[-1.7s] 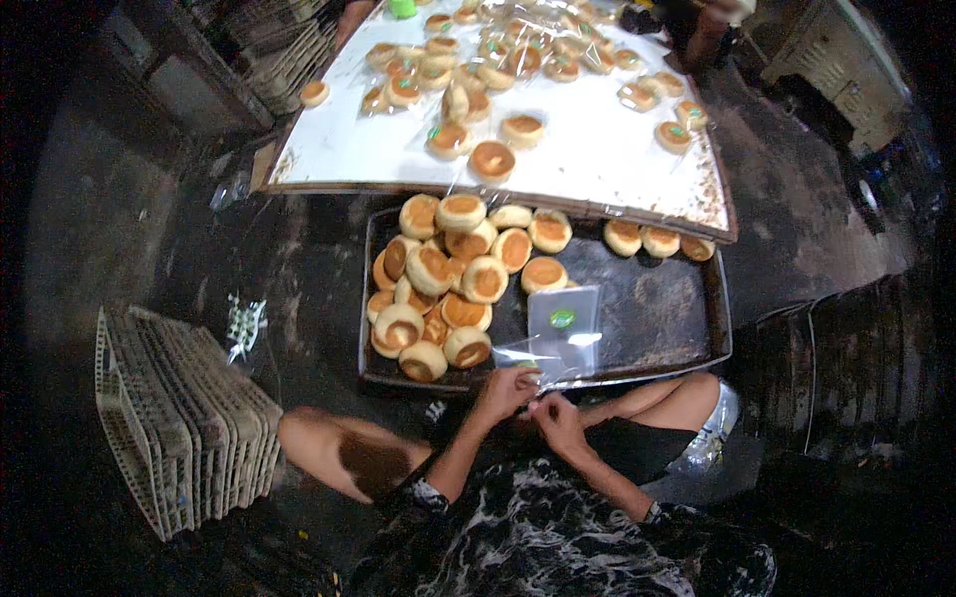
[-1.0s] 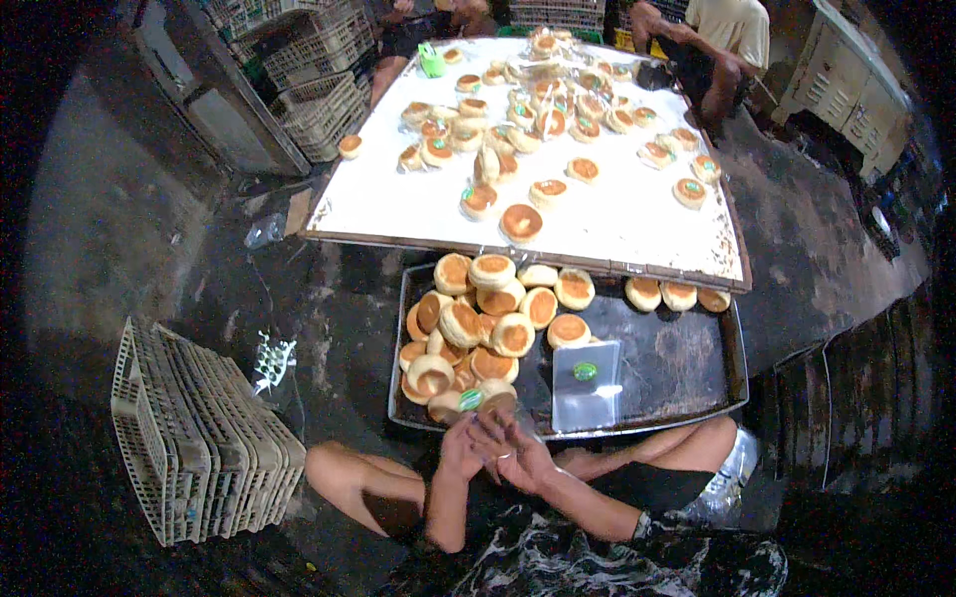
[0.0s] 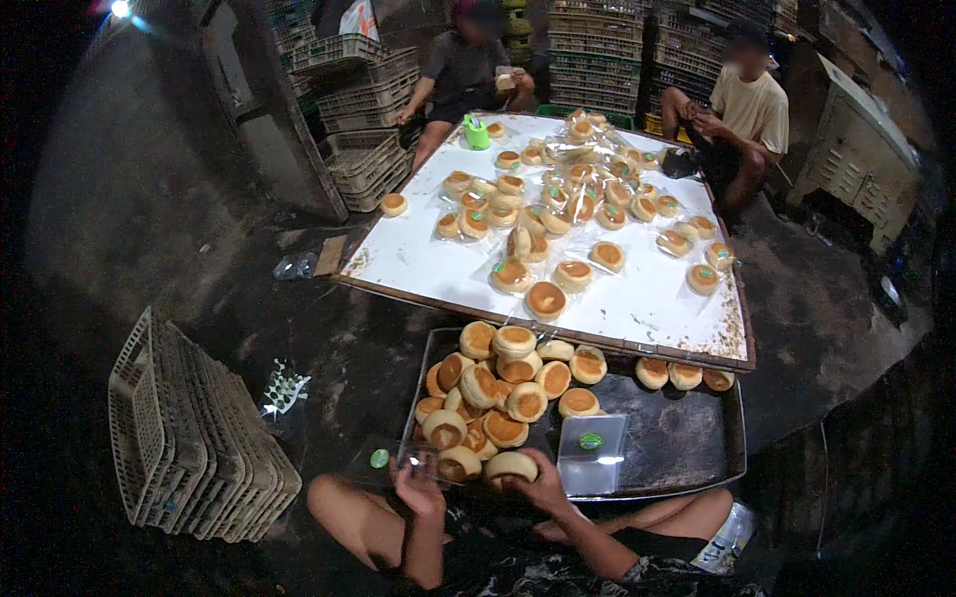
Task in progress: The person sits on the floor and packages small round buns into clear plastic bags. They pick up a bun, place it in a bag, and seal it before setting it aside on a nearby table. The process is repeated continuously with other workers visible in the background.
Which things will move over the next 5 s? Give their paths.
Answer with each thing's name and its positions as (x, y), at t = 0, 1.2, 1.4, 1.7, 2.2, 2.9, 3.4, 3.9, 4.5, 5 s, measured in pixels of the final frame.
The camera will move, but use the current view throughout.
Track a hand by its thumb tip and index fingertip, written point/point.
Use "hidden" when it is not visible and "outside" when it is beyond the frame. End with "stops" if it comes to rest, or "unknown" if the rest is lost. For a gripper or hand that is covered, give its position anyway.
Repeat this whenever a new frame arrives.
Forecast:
stack of clear plastic bags: (590, 454) (578, 454) (571, 455) (570, 450) (408, 391) hidden hidden hidden hidden (435, 504)
round golden bun: (393, 204) (393, 204) (393, 204) (393, 204) (393, 204) (393, 204) (398, 206) (421, 213) (453, 273) (584, 401)
left hand: (417, 468)/(404, 451) (332, 426)/(331, 396) (231, 338)/(220, 317) (342, 380)/(338, 367) (418, 433)/(388, 407) (380, 399)/(367, 395) (372, 390)/(364, 390) (377, 405)/(370, 398) (416, 480)/(413, 457) (411, 524)/(411, 515)
right hand: (505, 481)/(517, 450) (581, 434)/(615, 418) (585, 443)/(611, 426) (589, 439)/(599, 433) (425, 369)/(425, 373) (397, 235)/(401, 224) (402, 225)/(396, 220) (415, 231)/(418, 226) (450, 291)/(457, 278) (514, 432)/(525, 402)

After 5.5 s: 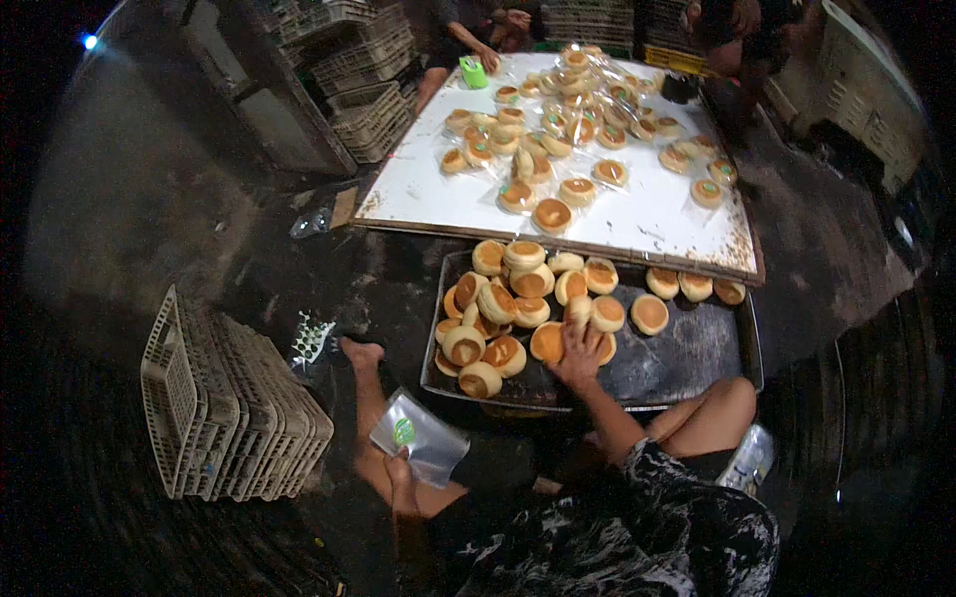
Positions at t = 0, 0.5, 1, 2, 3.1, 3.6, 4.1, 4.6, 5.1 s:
stack of clear plastic bags: (420, 439) (456, 427) (505, 437) (575, 352) stops
round golden bun: (571, 288) (571, 288) (594, 295) (638, 325) (653, 318) (545, 369) (613, 104) hidden hidden
round golden bun: (550, 343) (597, 334) (654, 367) stops
round golden bun: (600, 346) (692, 369) stops
round golden bun: (578, 313) (677, 322) stops
clear bag with green label: hidden hidden hidden (574, 376) (488, 367) (532, 362) (613, 104) hidden hidden
clear bag with green label: hidden hidden hidden hidden hidden hidden (559, 370) (556, 381) (513, 384)
left hand: (406, 449)/(404, 442) (439, 435)/(447, 429) (486, 443)/(482, 433) (554, 406)/(554, 405) (485, 367)/(486, 360) (541, 390)/(550, 378) (553, 414)/(550, 408) (590, 405)/(588, 401) (519, 386)/(516, 376)
right hand: (549, 357)/(569, 323) (564, 349)/(574, 324) (592, 327)/(594, 309) (576, 421)/(584, 413) (630, 327)/(650, 299) (551, 382)/(569, 363) (571, 371)/(573, 359) (590, 395)/(580, 387) (600, 384)/(598, 370)

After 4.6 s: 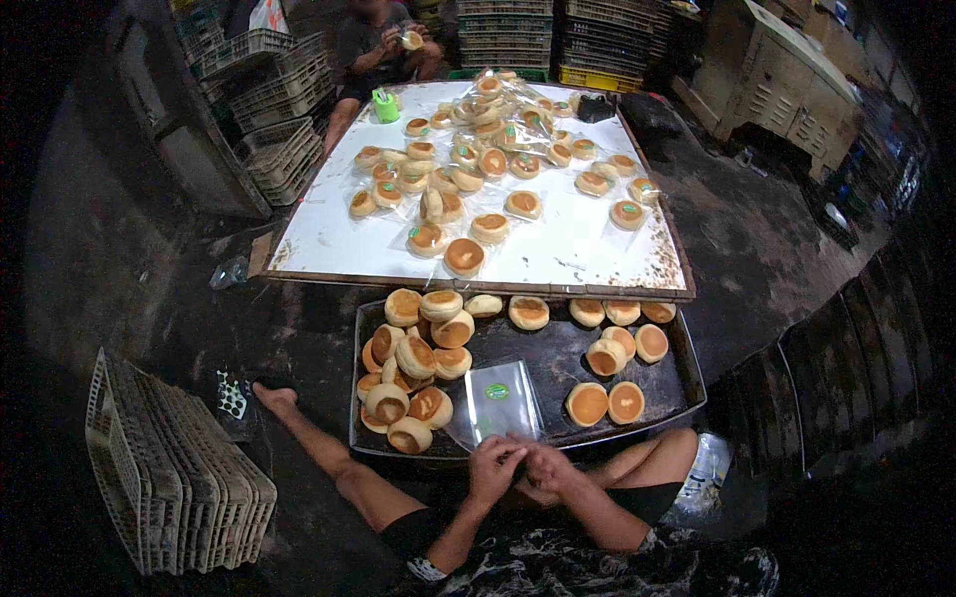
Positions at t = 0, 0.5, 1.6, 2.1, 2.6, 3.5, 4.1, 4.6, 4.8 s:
round golden bun: (587, 403) (587, 403) (462, 431) (529, 137) hidden hidden hidden hidden hidden
round golden bun: (626, 403) (626, 403) (626, 403) (626, 403) (626, 403) (633, 395) (481, 430) (502, 197) (502, 197)
clear bag with green label: (485, 433) (442, 440) (449, 426) (529, 137) hidden hidden hidden hidden hidden
clear bag with green label: hidden hidden hidden (495, 416) (478, 436) (400, 425) (469, 425) (500, 194) (500, 194)
left hand: (525, 452)/(522, 448) (449, 440)/(444, 428) (484, 451)/(488, 437) (488, 458)/(486, 454) (500, 455)/(503, 442) (408, 426)/(399, 416) (485, 435)/(495, 426) (504, 457)/(496, 444) (496, 456)/(498, 451)
right hand: (524, 440)/(513, 432) (534, 426)/(530, 411) (482, 446)/(488, 421) (497, 447)/(496, 434) (503, 430)/(490, 423) (613, 403)/(631, 383) (494, 453)/(500, 429) (502, 382)/(505, 356) (509, 477)/(516, 476)

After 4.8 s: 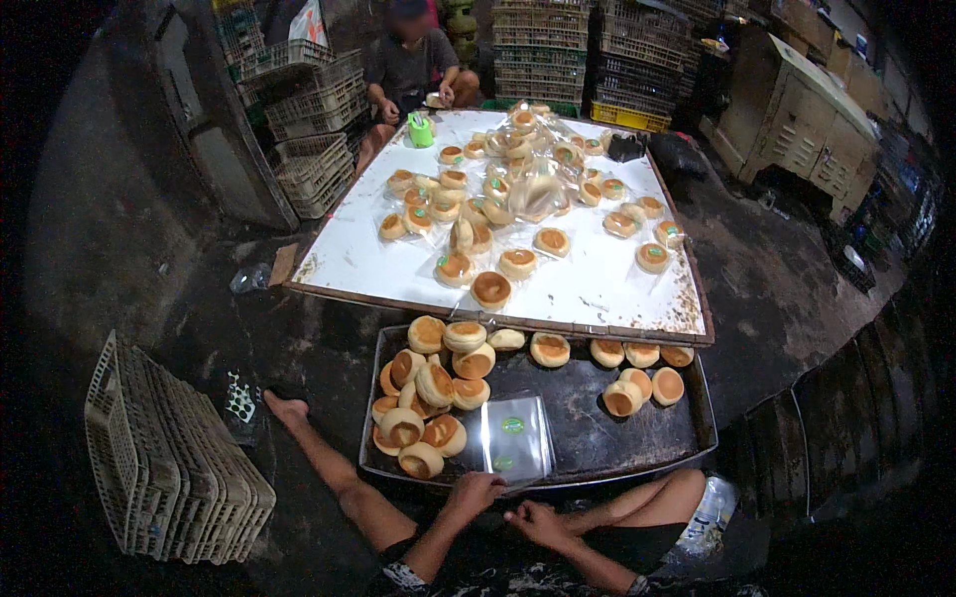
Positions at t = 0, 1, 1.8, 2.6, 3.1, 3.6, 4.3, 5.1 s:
round golden bun: (621, 398) (621, 395) (520, 472) (517, 469) (632, 227) stops
clear bag with green label: (503, 467) (429, 471) (466, 446) (498, 453) (632, 227) stops
left hand: (504, 489)/(506, 484) (432, 464)/(438, 457) (502, 461)/(477, 438) (511, 470)/(508, 452) (584, 594)/(618, 570) outside (528, 489)/(515, 459) (535, 478)/(525, 456)
right hand: (515, 509)/(522, 508) (597, 415)/(620, 386) (522, 490)/(528, 455) (522, 486)/(547, 444) (571, 403)/(581, 378) (547, 456)/(553, 437) (574, 475)/(582, 463) (564, 444)/(543, 433)

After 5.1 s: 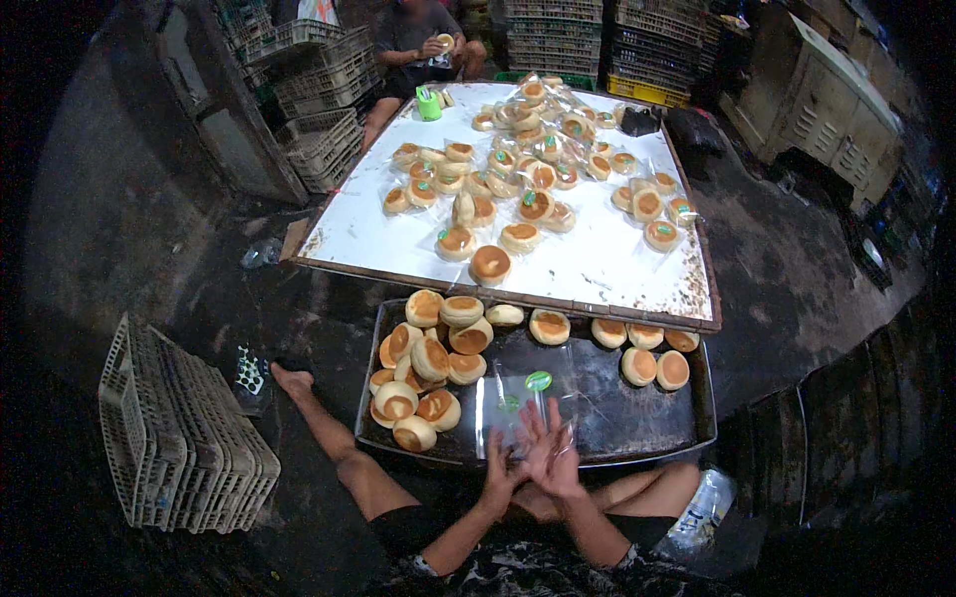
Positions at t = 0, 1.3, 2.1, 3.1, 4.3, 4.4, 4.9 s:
round golden bun: (639, 366) (488, 446) (595, 194) stops
clear bag with green label: (538, 410) (472, 436) (595, 194) stops
clear bag with green label: hidden hidden hidden hidden (491, 464) (471, 455) (433, 420)
left hand: (524, 459)/(517, 435) (474, 445)/(483, 432) outside outside (490, 463)/(491, 459) (489, 469)/(492, 462) (433, 448)/(429, 427)
right hand: (556, 427)/(537, 413) (497, 478)/(506, 453) (533, 428)/(542, 407) outside (502, 484)/(505, 478) (498, 480)/(499, 471) (474, 425)/(442, 423)

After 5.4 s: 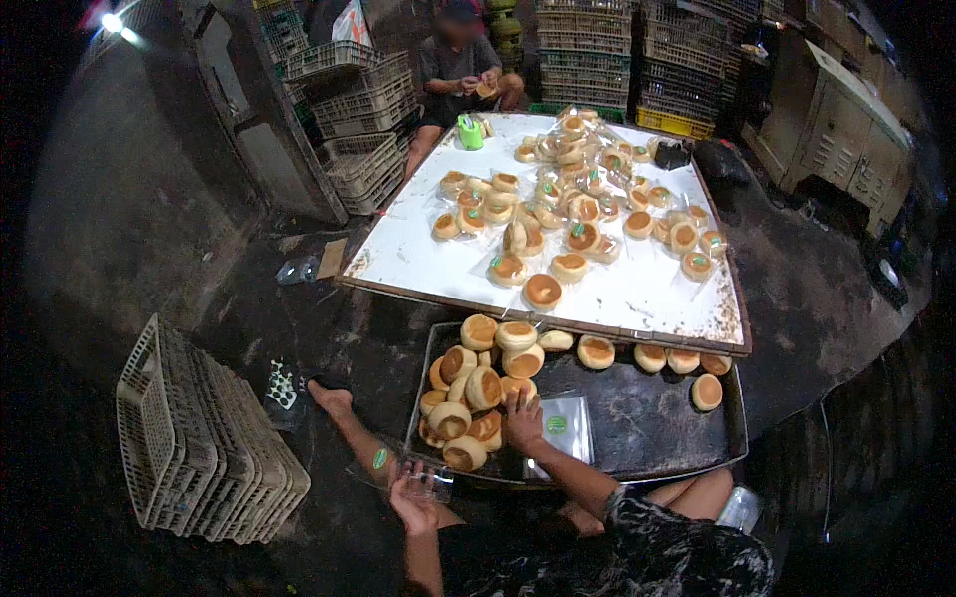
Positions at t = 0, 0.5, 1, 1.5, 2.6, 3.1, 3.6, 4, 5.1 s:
round golden bun: (517, 393) (493, 462) (522, 452) (600, 149) hidden hidden hidden hidden hidden
round golden bun: (482, 388) (482, 388) (482, 388) (482, 388) (522, 397) (526, 483) (610, 347) hidden hidden
round golden bun: (450, 419) (450, 419) (450, 419) (450, 419) (450, 419) (450, 419) (450, 419) (450, 419) (467, 456)
clear bag with green label: (400, 470) (464, 447) (520, 453) (600, 149) hidden hidden hidden hidden hidden
clear bag with green label: hidden hidden hidden (543, 459) (390, 469) (508, 465) (609, 347) hidden hidden
clear bag with green label: hidden hidden hidden hidden hidden hidden hidden (544, 460) (384, 451)
left hand: (408, 470)/(402, 453) (441, 457)/(450, 442) (539, 476)/(542, 468) (542, 481)/(533, 476) (395, 468)/(396, 460) (514, 472)/(518, 459) (558, 491)/(548, 465) (545, 483)/(542, 476) (392, 458)/(387, 443)
right hand: (516, 408)/(521, 381) (514, 483)/(506, 462) (550, 459)/(556, 443) (555, 509)/(555, 502) (527, 410)/(522, 382) (531, 496)/(536, 471) (582, 377)/(586, 368) (554, 498)/(564, 498) (473, 454)/(488, 423)

